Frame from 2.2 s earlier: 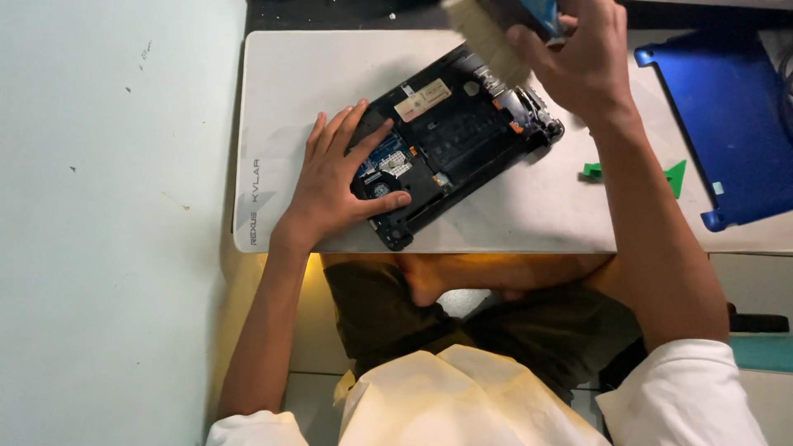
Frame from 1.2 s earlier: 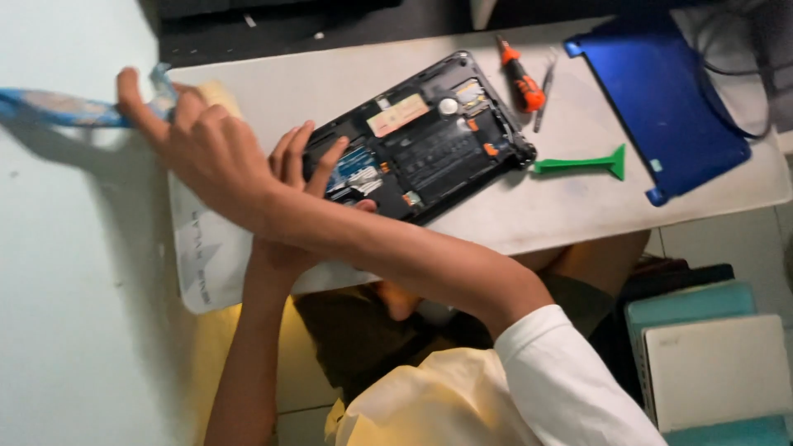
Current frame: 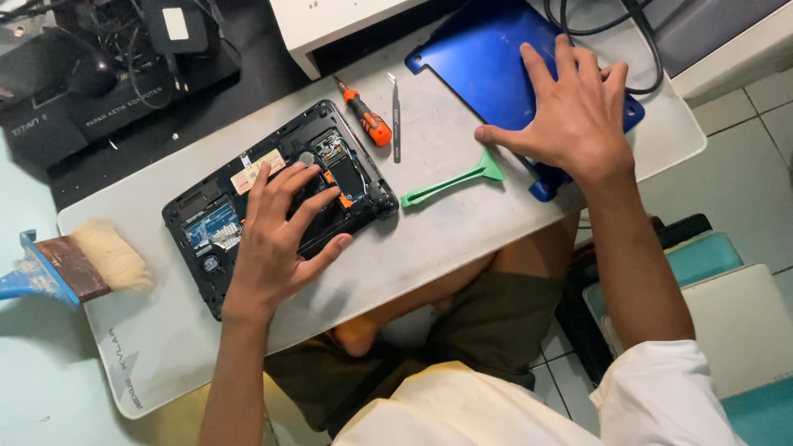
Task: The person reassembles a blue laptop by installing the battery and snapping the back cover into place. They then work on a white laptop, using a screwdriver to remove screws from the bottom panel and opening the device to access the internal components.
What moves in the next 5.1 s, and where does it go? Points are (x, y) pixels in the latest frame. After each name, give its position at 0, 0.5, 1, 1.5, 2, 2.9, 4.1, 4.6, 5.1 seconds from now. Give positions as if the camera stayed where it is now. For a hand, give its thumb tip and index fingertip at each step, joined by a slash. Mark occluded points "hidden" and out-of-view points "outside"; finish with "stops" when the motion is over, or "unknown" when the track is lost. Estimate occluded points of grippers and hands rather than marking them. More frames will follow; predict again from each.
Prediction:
blue laptop back cover: (520, 84) (524, 24) (461, 81) (359, 166) (250, 155) (285, 133) (293, 177) (296, 178) (299, 174)
left hand: (349, 233)/(337, 192) (370, 236)/(344, 172) (191, 200)/(243, 148) (194, 194)/(193, 154) (146, 224)/(119, 198) (161, 156)/(194, 118) (233, 129)/(226, 143) (243, 135)/(229, 143) (231, 130)/(226, 141)
right hand: (479, 133)/(525, 43) (577, 75)/(562, 73) (521, 73)/(538, 60) outside/(393, 15) (343, 50)/(340, 64) (331, 129)/(314, 58) (341, 116)/(333, 87) (343, 123)/(343, 94) (355, 121)/(350, 92)

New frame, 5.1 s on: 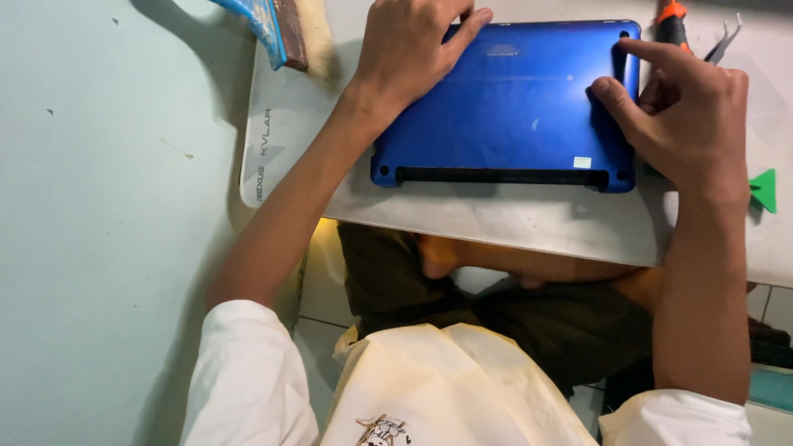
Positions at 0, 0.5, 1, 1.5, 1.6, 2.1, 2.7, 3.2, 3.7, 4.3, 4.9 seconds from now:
blue laptop: (506, 107) (506, 107) (506, 107) (506, 107) (506, 107) (506, 107) (506, 107) (530, 106) (541, 84) (537, 86) (510, 123)
blue laptop back cover: (506, 102) (515, 91) (523, 93) (521, 94) (520, 95) (524, 92) (517, 108) (528, 117) (533, 98) (528, 101) (506, 133)
left hand: (490, 12)/(468, 19) (495, 66)/(481, 8) (505, 65)/(484, 8) (505, 65)/(489, 6) (505, 66)/(490, 11) (512, 62)/(492, 3) (511, 68)/(497, 13) (551, 63)/(487, 20) (550, 49)/(485, 12) outside/(536, 21) (550, 30)/(516, 71)
right hand: (601, 82)/(622, 47) (615, 72)/(637, 35) (632, 56)/(643, 28) (635, 48)/(640, 22) (635, 52)/(639, 28) (619, 45)/(638, 17) (535, 69)/(546, 14) (615, 57)/(642, 14) outside outside (658, 26)/outside

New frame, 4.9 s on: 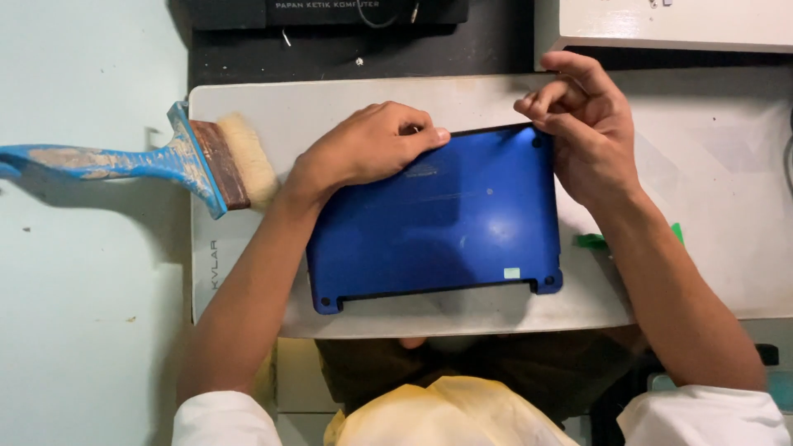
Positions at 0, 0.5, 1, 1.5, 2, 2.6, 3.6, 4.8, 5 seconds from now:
blue laptop: (431, 213) (436, 200) (425, 200) (441, 181) (472, 130) (456, 125) (435, 148) (424, 161) (423, 163)
blue laptop back cover: (431, 216) (436, 203) (425, 205) (442, 184) (473, 135) (454, 133) (434, 153) (423, 167) (423, 169)
left hand: (449, 128)/(429, 160) (472, 130)/(409, 141) (481, 147)/(422, 135) (345, 30)/(387, 75) (413, 76)/(388, 44) (376, 36)/(353, 44) (462, 96)/(388, 67) (555, 78)/(496, 91) (561, 85)/(499, 97)
right hand: (539, 112)/(540, 68) (515, 111)/(520, 129) (523, 131)/(524, 128) (570, 79)/(542, 98) (653, 51)/(606, 52) (621, 74)/(597, 62) (584, 83)/(548, 76) (576, 101)/(543, 88) (582, 94)/(548, 95)

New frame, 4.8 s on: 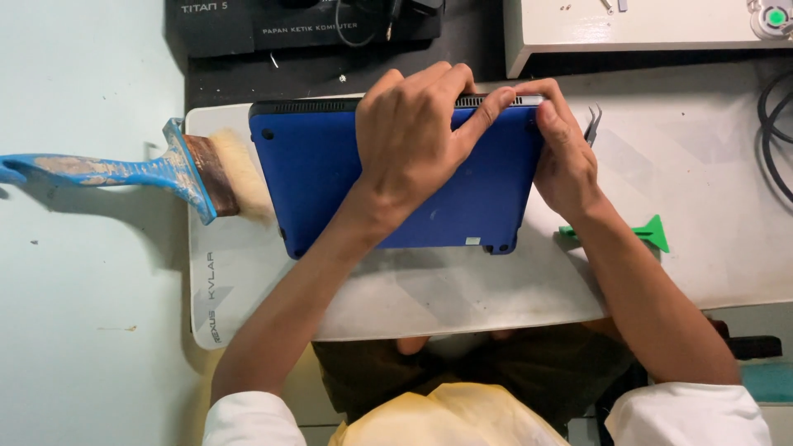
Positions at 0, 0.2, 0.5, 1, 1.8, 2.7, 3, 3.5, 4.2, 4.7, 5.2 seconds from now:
blue laptop: (399, 173) (398, 175) (400, 177) (401, 170) (410, 152) (444, 120) (438, 119) (434, 136) (453, 128) (457, 154) (440, 212)
blue laptop back cover: (399, 180) (398, 181) (400, 183) (401, 175) (409, 157) (443, 118) (436, 115) (434, 136) (453, 128) (457, 154) (440, 212)
left hand: (511, 90)/(460, 105) (516, 95)/(463, 109) (525, 79)/(481, 107) (529, 54)/(475, 108) (495, 94)/(408, 99) (362, 77)/(310, 75) (337, 88)/(296, 86) (386, 88)/(357, 78) (438, 77)/(420, 41) (449, 90)/(445, 80) (464, 109)/(426, 158)
right hand: (536, 109)/(507, 99) (541, 102)/(512, 105) (542, 100)/(515, 110) (562, 89)/(506, 100) (513, 97)/(517, 103) (525, 90)/(516, 90) (447, 141)/(487, 169) (488, 108)/(496, 86) (551, 84)/(542, 98) (555, 79)/(565, 100) (500, 104)/(514, 142)

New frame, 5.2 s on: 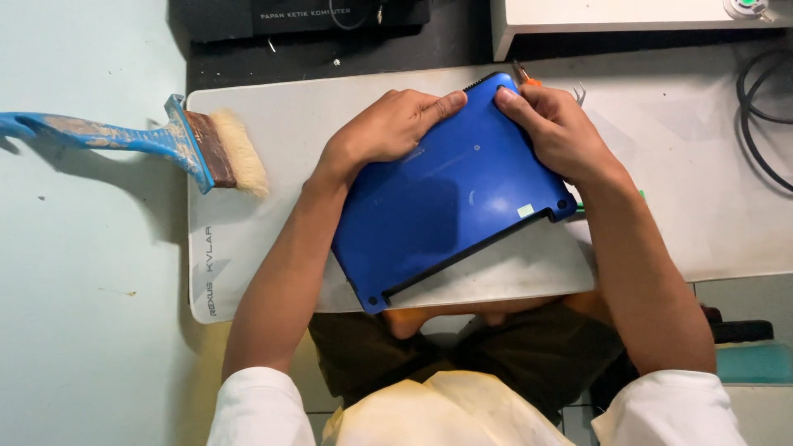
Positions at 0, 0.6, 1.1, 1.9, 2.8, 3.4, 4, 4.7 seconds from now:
blue laptop: (444, 196) (444, 171) (445, 160) (411, 159) (435, 129) (436, 126) (426, 115) (418, 196)
blue laptop back cover: (444, 196) (445, 176) (446, 169) (415, 170) (433, 138) (437, 132) (427, 118) hidden
left hand: (467, 93)/(430, 142) (456, 94)/(390, 128) (380, 49)/(366, 95) (360, 152)/(333, 122) (354, 121)/(334, 92) (287, 90)/(304, 115) (346, 146)/(321, 106) (321, 216)/(355, 186)
right hand: (501, 90)/(515, 127) (531, 87)/(539, 104) (544, 94)/(563, 103) (437, 171)/(485, 65) (419, 61)/(461, 76) (512, 79)/(519, 51) (532, 84)/(542, 47) (529, 211)/(496, 202)

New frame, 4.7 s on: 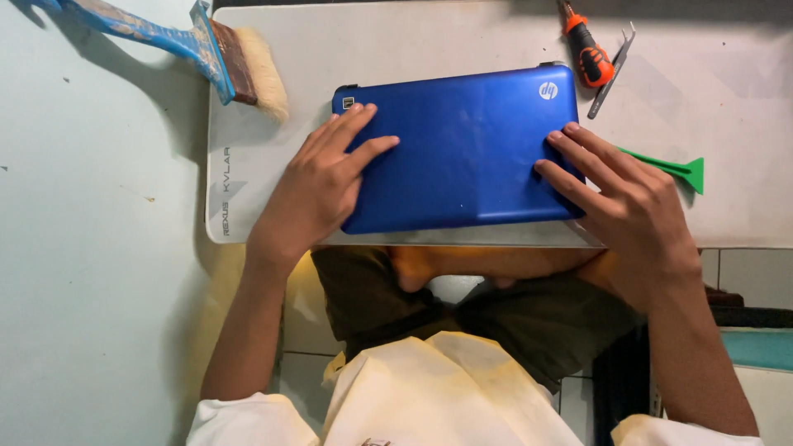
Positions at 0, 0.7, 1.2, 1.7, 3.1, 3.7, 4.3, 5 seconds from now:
blue laptop: (456, 151) (459, 144) (444, 144) (450, 168) (330, 206) (344, 240) hidden hidden
white laptop: (763, 403) (763, 403) (763, 403) (763, 403) (763, 403) (763, 403) (763, 403) (759, 211)
left hand: (352, 166)/(390, 136) (372, 103)/(350, 53) (457, 263)/(459, 229) (403, 197)/(381, 135) (289, 222)/(269, 208) (318, 262)/(283, 239) (587, 264)/(568, 252) (689, 253)/(644, 214)
right hand: (572, 178)/(539, 164) (566, 189)/(551, 150) (409, 140)/(419, 62) (486, 259)/(479, 195) (371, 201)/(396, 177) (387, 243)/(393, 237) (636, 236)/(627, 234) (776, 251)/outside

